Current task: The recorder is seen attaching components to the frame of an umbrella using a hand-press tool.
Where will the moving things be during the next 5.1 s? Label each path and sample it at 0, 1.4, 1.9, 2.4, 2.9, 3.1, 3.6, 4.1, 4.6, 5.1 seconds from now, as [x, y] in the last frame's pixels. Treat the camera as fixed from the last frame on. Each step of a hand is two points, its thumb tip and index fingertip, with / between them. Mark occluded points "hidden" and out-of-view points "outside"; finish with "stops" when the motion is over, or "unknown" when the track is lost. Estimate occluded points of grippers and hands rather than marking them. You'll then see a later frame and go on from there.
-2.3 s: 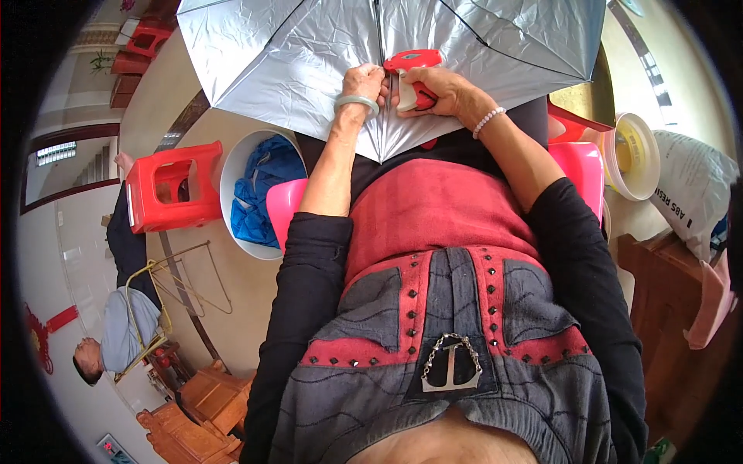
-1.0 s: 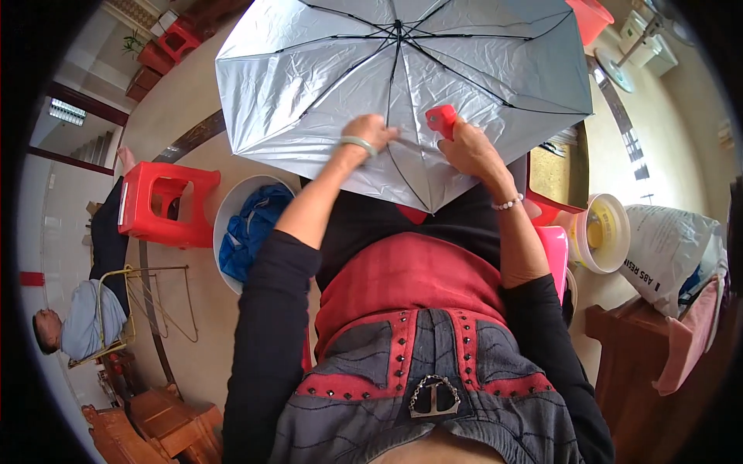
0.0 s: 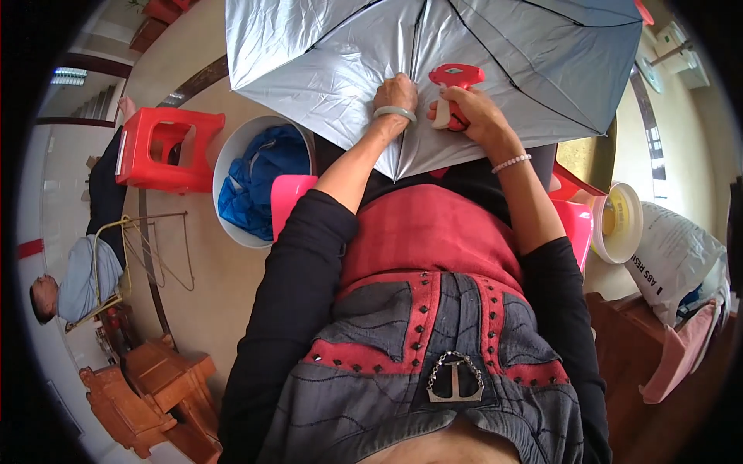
open silver umbrella: [424, 46] [418, 59] [419, 55] [421, 59] [419, 62] [420, 62] [426, 49] [434, 18] [425, 21] [420, 55]
red tagging gun with white trigger: [455, 90] [440, 108] [440, 107] [438, 109] [438, 108] [436, 109] [437, 106] [510, 60] [492, 89] [457, 84]
left hand: [403, 84]/[401, 87] [404, 94]/[407, 102] [405, 92]/[406, 102] [404, 92]/[405, 102] [402, 92]/[404, 102] [403, 92]/[404, 102] [406, 93]/[410, 103] [333, 65]/[332, 67] [399, 84]/[389, 81] [403, 80]/[401, 81]
right hand: [444, 89]/[440, 92] [430, 102]/[420, 103] [428, 105]/[419, 104] [426, 106]/[417, 104] [428, 102]/[419, 104] [425, 106]/[417, 106] [423, 103]/[423, 111] [490, 74]/[487, 73] [478, 90]/[478, 94] [445, 84]/[440, 86]

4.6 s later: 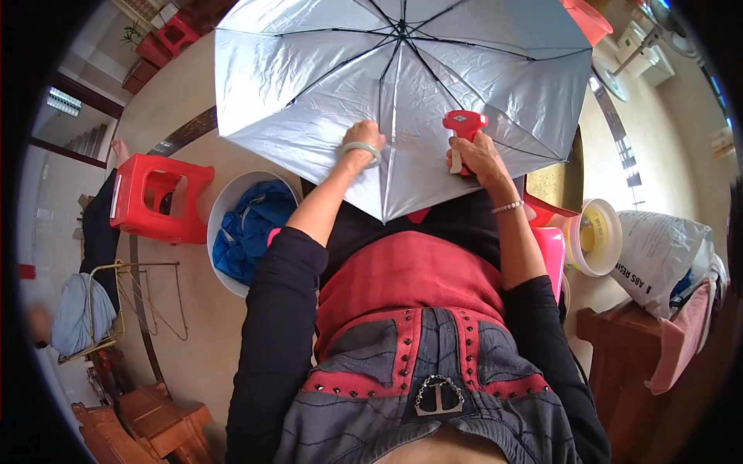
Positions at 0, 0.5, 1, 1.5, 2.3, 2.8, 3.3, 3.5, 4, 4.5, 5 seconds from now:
open silver umbrella: [401, 75] [398, 108] [397, 126] [398, 118] [401, 116] [401, 118] [404, 114] [407, 105] [423, 74] [411, 75] [409, 94]
red tagging gun with white trigger: [464, 136] [432, 135] [416, 150] [415, 155] [420, 156] [420, 157] [419, 155] [418, 155] [454, 118] [448, 127] [476, 128]
left hand: [380, 138]/[371, 135] [383, 134]/[382, 135] [381, 142]/[384, 135] [382, 142]/[386, 142] [390, 146]/[392, 151] [389, 145]/[391, 151] [392, 150]/[393, 155] [391, 149]/[394, 154] [327, 124]/[322, 125] [383, 126]/[376, 128] [368, 133]/[362, 136]
right hand: [452, 139]/[452, 142] [421, 136]/[417, 139] [400, 150]/[400, 151] [402, 150]/[399, 150] [409, 150]/[401, 152] [410, 150]/[402, 153] [406, 155]/[405, 161] [403, 152]/[400, 158] [451, 139]/[459, 130] [442, 139]/[450, 144] [464, 132]/[468, 140]

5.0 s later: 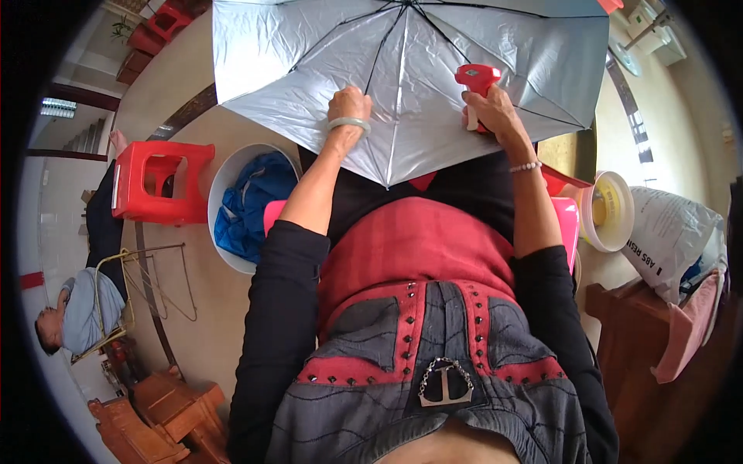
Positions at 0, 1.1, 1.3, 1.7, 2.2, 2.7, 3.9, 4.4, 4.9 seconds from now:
open silver umbrella: [406, 58] [402, 84] [402, 85] [404, 85] [403, 84] [403, 86] [403, 84] [405, 63] [413, 36]
red tagging gun with white trigger: [478, 90] [422, 124] [425, 126] [429, 128] [430, 125] [427, 126] [425, 125] [426, 123] [444, 84]
left hand: [364, 99]/[359, 103] [392, 113]/[395, 118] [393, 113]/[397, 119] [394, 113]/[396, 122] [395, 114]/[397, 122] [393, 113]/[398, 121] [393, 111]/[399, 119] [394, 114]/[398, 124] [314, 85]/[311, 85]
right hand: [466, 95]/[471, 104] [408, 125]/[409, 126] [411, 120]/[408, 123] [421, 116]/[413, 121] [415, 119]/[409, 123] [414, 116]/[407, 121] [416, 119]/[408, 123] [410, 120]/[409, 128] [441, 103]/[451, 108]

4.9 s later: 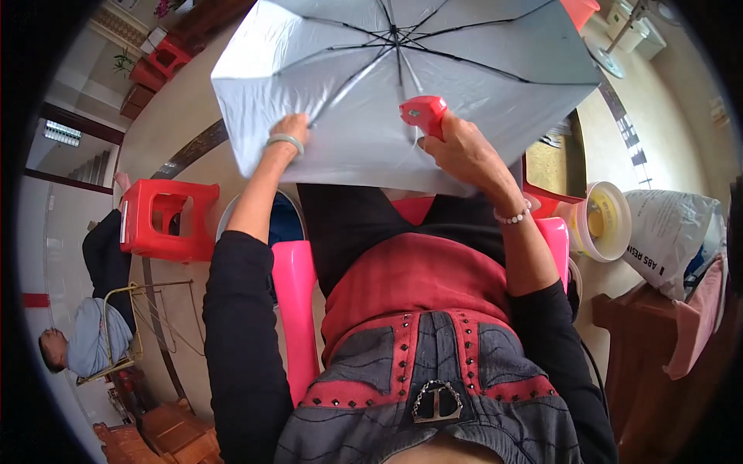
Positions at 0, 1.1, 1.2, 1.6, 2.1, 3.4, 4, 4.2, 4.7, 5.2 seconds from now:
open silver umbrella: [398, 72] [393, 110] [392, 116] [393, 128] [394, 127] [395, 99] [387, 75] [385, 94] [387, 115] [385, 128]
red tagging gun with white trigger: [427, 121] [457, 134] [450, 139] [427, 152] [432, 155] [426, 155] [450, 102] [436, 121] [436, 141] [417, 149]
left hand: [308, 127]/[306, 127] [393, 143]/[391, 148] [391, 142]/[390, 147] [394, 148]/[396, 144] [394, 150]/[400, 157] [398, 148]/[405, 157] [284, 119]/[282, 118] [333, 125]/[329, 127] [381, 138]/[377, 140] [382, 145]/[389, 152]
right hand: [425, 139]/[436, 143] [448, 133]/[442, 135] [439, 139]/[435, 141] [414, 152]/[414, 154] [423, 150]/[417, 154] [415, 157]/[413, 162] [450, 128]/[462, 116] [434, 136]/[440, 132] [424, 145]/[422, 146] [405, 149]/[405, 151]

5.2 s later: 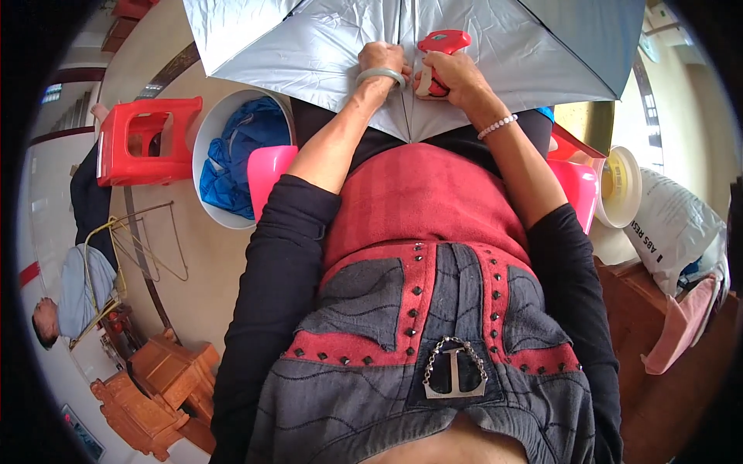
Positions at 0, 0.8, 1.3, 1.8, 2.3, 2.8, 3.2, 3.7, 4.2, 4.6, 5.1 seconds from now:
open silver umbrella: [409, 28] [414, 23] [417, 20] outside outside outside outside [416, 15] [419, 16] [420, 15] [425, 11]
red tagging gun with white trigger: [440, 58] [448, 62] [445, 59] [437, 61] [487, 15] [474, 43] [467, 54] [437, 61] stops
left hand: [398, 49]/[405, 58] [408, 49]/[413, 57] [409, 47]/[414, 53] [405, 50]/[408, 57] [309, 24]/[308, 26] [426, 35]/[413, 31] [401, 40]/[401, 44] [401, 48]/[407, 57] [402, 47]/[407, 55] [406, 47]/[411, 56] [408, 48]/[411, 58]
right hand: [426, 56]/[425, 58] [439, 56]/[428, 59] [436, 56]/[425, 58] [423, 59]/[421, 66] [483, 34]/[498, 26] [459, 45]/[458, 45] [451, 53]/[448, 55] [424, 58]/[423, 59] [438, 55]/[427, 58] [439, 55]/[426, 57] [429, 55]/[431, 65]

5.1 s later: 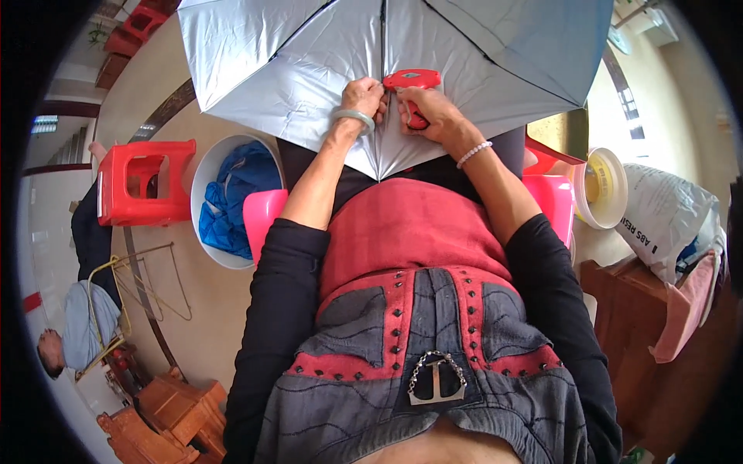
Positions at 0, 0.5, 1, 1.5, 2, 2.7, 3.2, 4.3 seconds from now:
open silver umbrella: [390, 49] [385, 19] [377, 27] [381, 47] [384, 57] [387, 57] [386, 56] [381, 27]
red tagging gun with white trigger: [413, 94] [436, 51] [431, 68] [422, 90] [409, 96] [419, 99] [417, 98] [420, 85]
left hand: [382, 85]/[386, 95] [325, 78]/[324, 83] [348, 75]/[339, 77] [376, 84]/[380, 88] [376, 89]/[384, 94] [380, 89]/[387, 94] [382, 88]/[386, 95] [374, 91]/[380, 98]
right hand: [401, 90]/[403, 99] [425, 68]/[429, 75] [421, 75]/[420, 78] [412, 92]/[408, 95] [398, 96]/[396, 97] [411, 92]/[402, 95] [409, 95]/[400, 99] [406, 86]/[403, 92]

